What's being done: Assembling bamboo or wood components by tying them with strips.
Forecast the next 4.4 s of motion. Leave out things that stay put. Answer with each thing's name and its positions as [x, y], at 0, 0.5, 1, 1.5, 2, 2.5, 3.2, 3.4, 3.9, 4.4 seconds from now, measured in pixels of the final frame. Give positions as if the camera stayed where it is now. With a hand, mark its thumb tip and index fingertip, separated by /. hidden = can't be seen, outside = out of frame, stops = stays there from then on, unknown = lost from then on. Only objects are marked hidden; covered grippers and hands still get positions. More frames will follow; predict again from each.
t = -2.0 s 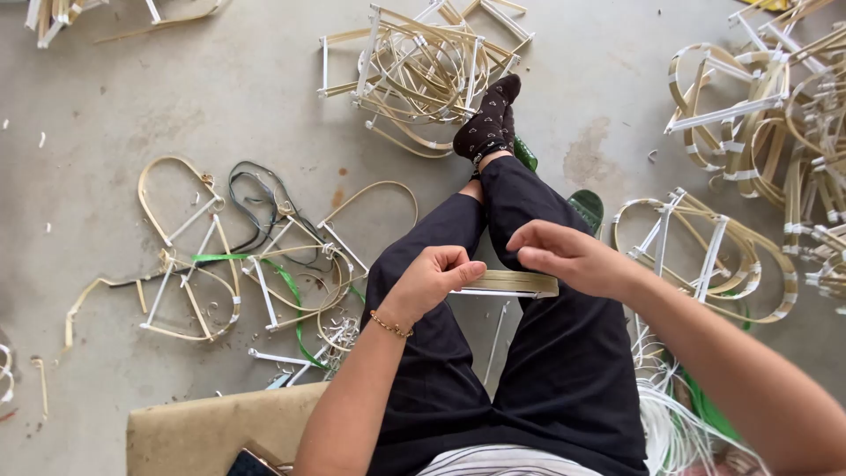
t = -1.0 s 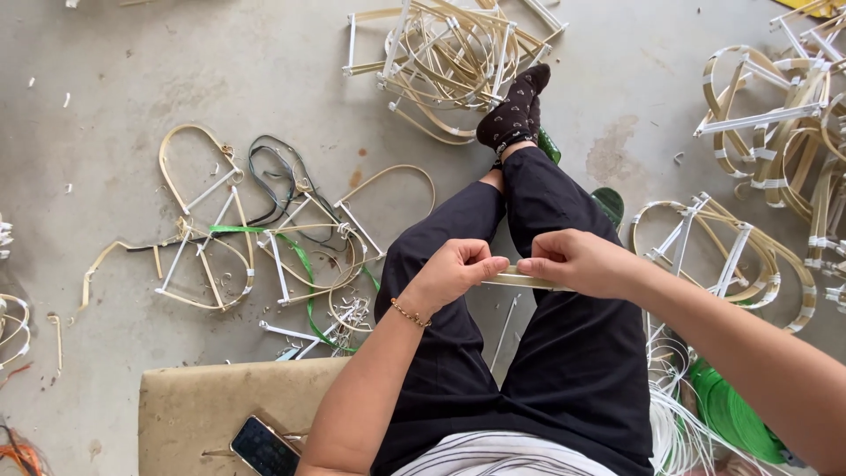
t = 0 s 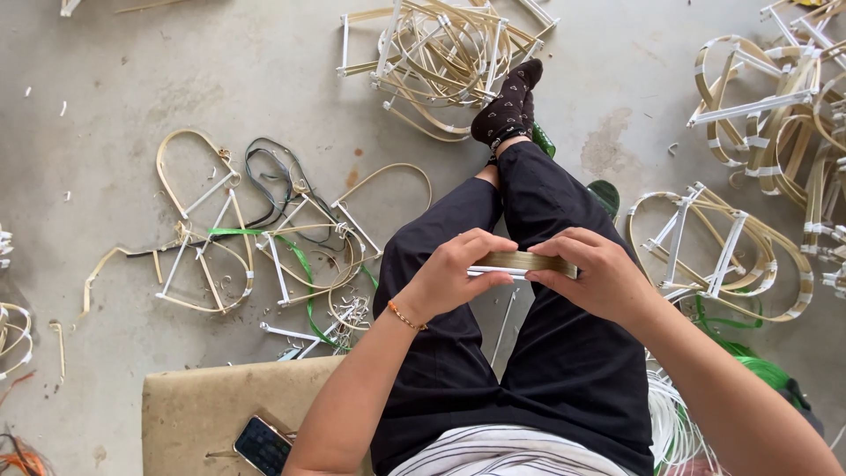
D-shaped bamboo frame with white crossbars: [518, 264] [506, 256] [496, 256] [490, 251] [502, 258] stops
white plastic tying strip: hidden hidden hidden hidden [614, 364] [652, 279] [567, 247] [598, 253] [631, 217] [627, 237]
long white plastic strip: hidden hidden hidden [793, 292] [777, 255] stops
teal-handled scissors: hidden [626, 325] [626, 325] [626, 325] [626, 325] [626, 325] [607, 321] [609, 315] [682, 353] [640, 370]
left hand: [511, 279]/[511, 248] [502, 257]/[503, 239] [491, 257]/[490, 234] [486, 251]/[481, 228] [499, 258]/[499, 232] [675, 338]/[688, 306] [505, 297]/[518, 285] [537, 311]/[552, 303] [628, 260]/[631, 261] [627, 282]/[631, 286]
right hand: [532, 278]/[533, 251] [714, 271]/[699, 264] [623, 367]/[630, 368] [738, 329]/[727, 324] [625, 344]/[625, 342] [679, 354]/[682, 344] [590, 320]/[604, 323] [584, 316]/[601, 325] [663, 359]/[656, 336] [618, 393]/[619, 355]

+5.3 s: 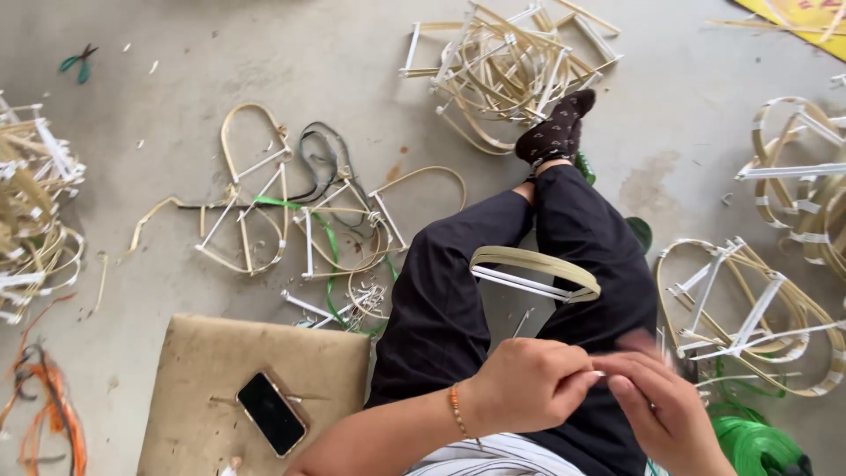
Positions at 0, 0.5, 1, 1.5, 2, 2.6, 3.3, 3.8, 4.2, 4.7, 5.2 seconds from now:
D-shaped bamboo frame with white crossbars: [534, 272] [534, 272] [555, 282] [559, 289] [546, 274] [566, 275] [565, 274] [561, 274] stops
white plastic tying strip: [598, 374] [577, 285] outside [707, 274] [608, 329] [664, 344] [664, 365] [577, 401] [575, 390] [604, 354] [611, 360]
teal-handled scissors: [670, 433] [683, 452] stops
left hand: [589, 376]/[578, 377] [370, 241]/[389, 249] [521, 253]/[520, 261] [530, 263]/[517, 282] [528, 255]/[516, 273] [549, 275]/[555, 251] [548, 272]/[554, 250] [547, 271]/[541, 245] [543, 272]/[546, 251] [542, 273]/[547, 252] [538, 273]/[552, 247]
right hand: [629, 379]/[624, 359] [803, 359]/[789, 372] outside [705, 276]/[702, 269] [569, 284]/[577, 263] [603, 299]/[606, 284] [590, 312]/[598, 310] [549, 320]/[555, 318] [534, 317]/[538, 315] [544, 297]/[531, 280] [546, 306]/[529, 291]

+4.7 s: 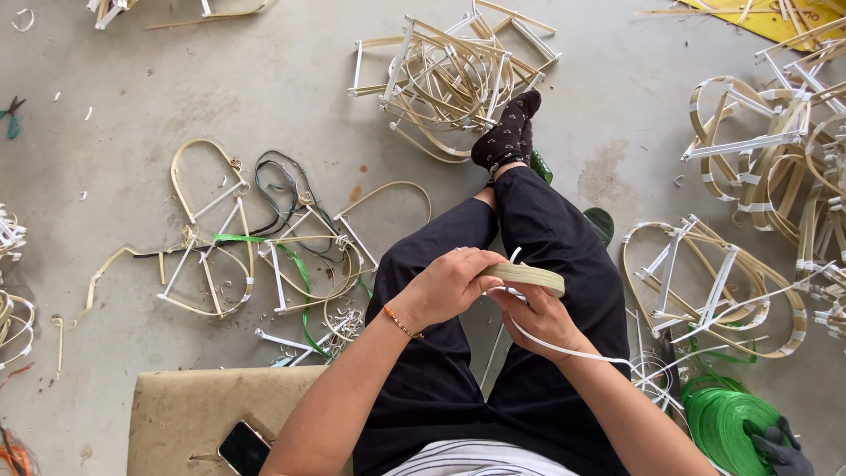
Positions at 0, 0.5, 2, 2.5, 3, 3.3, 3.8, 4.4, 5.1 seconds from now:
D-shaped bamboo frame with white crossbars: [518, 278] [516, 278] [512, 296] [511, 289] [511, 297] [509, 293] [510, 291] [511, 296] [504, 297]
white plastic tying strip: [568, 352] [575, 357] [563, 235] [544, 386] [580, 325] [539, 236] [539, 364] [536, 275] [506, 342]
left hand: [500, 282]/[503, 261] [496, 282]/[507, 255] [495, 293]/[493, 303] [497, 284]/[497, 286] [499, 317]/[504, 291] [494, 302]/[502, 281] [497, 299]/[500, 283] [499, 312]/[506, 290] [496, 308]/[496, 290]
right hand: [506, 304]/[491, 289] [508, 312]/[490, 300] [526, 290]/[525, 286] [505, 331]/[514, 321] [488, 271]/[503, 289] [557, 232]/[558, 236] [506, 341]/[508, 328] [522, 232]/[525, 243] [501, 340]/[501, 328]

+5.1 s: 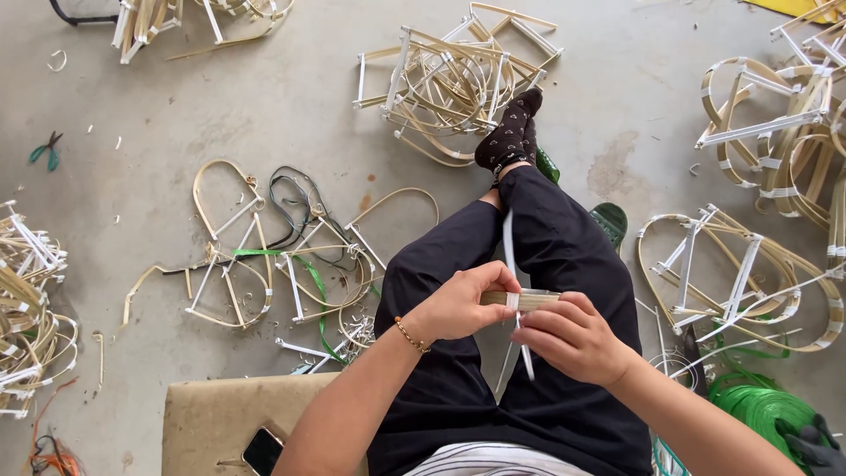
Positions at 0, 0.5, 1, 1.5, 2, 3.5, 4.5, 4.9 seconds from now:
white plastic tying strip: [524, 346] [585, 213] [565, 264] [587, 226] [505, 318] [515, 277] [564, 222] [522, 355]
left hand: [512, 312]/[512, 293] [514, 317]/[518, 293] [512, 305]/[514, 288] [519, 316]/[520, 289] [514, 306]/[521, 287] [507, 299]/[511, 276] [520, 308]/[524, 280] [514, 305]/[521, 289]
right hand: [518, 345]/[517, 333] [512, 261]/[522, 281] [526, 327]/[517, 318] [517, 255]/[525, 278] [547, 295]/[549, 288] [519, 271]/[515, 264] [535, 269]/[532, 284] [534, 322]/[525, 315]

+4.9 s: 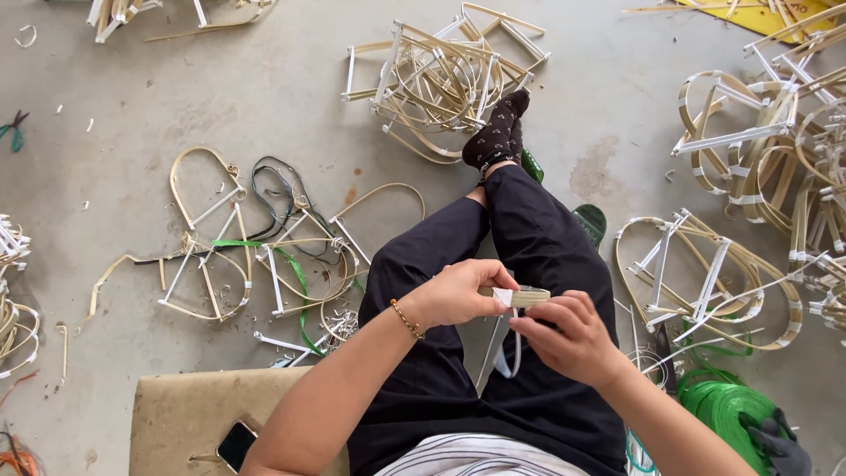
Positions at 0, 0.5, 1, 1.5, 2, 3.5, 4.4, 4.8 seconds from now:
white plastic tying strip: [513, 357] [557, 270] [557, 308] [563, 265] [548, 263] [538, 259] [498, 239] [538, 378]
left hand: [505, 308]/[511, 292] [521, 321]/[520, 286] [526, 311]/[507, 284] [531, 312]/[502, 280] [532, 309]/[501, 282] [527, 299]/[498, 276] [514, 283]/[490, 265] [512, 291]/[491, 269]
right hand: [524, 325]/[518, 317] [602, 232]/[595, 231] [534, 277]/[520, 266] [521, 266]/[519, 252] [512, 269]/[517, 252] [515, 277]/[511, 260] [534, 337]/[534, 322] [564, 406]/[561, 395]

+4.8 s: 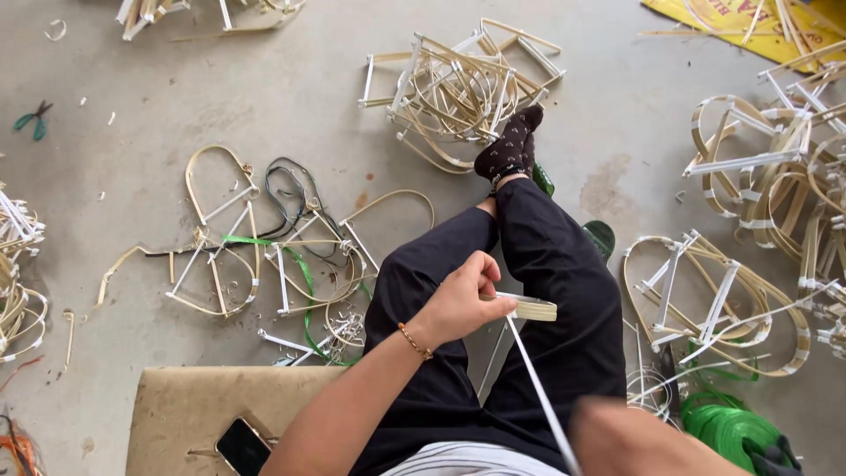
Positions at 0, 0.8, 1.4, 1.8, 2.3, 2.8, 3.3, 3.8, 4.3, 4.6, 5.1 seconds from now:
D-shaped bamboo frame with white crossbars: [518, 307] [520, 296] [576, 392] [565, 461] outside [517, 327] [516, 284] [548, 320] [531, 322] [484, 295] [532, 364]
white plastic tying strip: [539, 390] [640, 338] [774, 415] outside outside [516, 213] [460, 293] [460, 273] [475, 355] [532, 307] [482, 350]
left hand: [515, 304]/[495, 281] [522, 309]/[502, 293] [582, 382]/[584, 332] [557, 469]/[567, 442] [569, 461]/[580, 444] [442, 252]/[452, 238] [469, 325]/[475, 318] [478, 346]/[484, 338] [475, 346]/[480, 340] [466, 345]/[469, 332] [467, 337]/[474, 332]
right hand: [565, 420]/[562, 408] [543, 301]/[548, 300] [631, 359]/[623, 346] outside outside [749, 381]/[749, 346] [470, 329]/[460, 301] [473, 332]/[475, 317] [500, 369]/[506, 360] [584, 319]/[591, 318] [487, 371]/[492, 359]

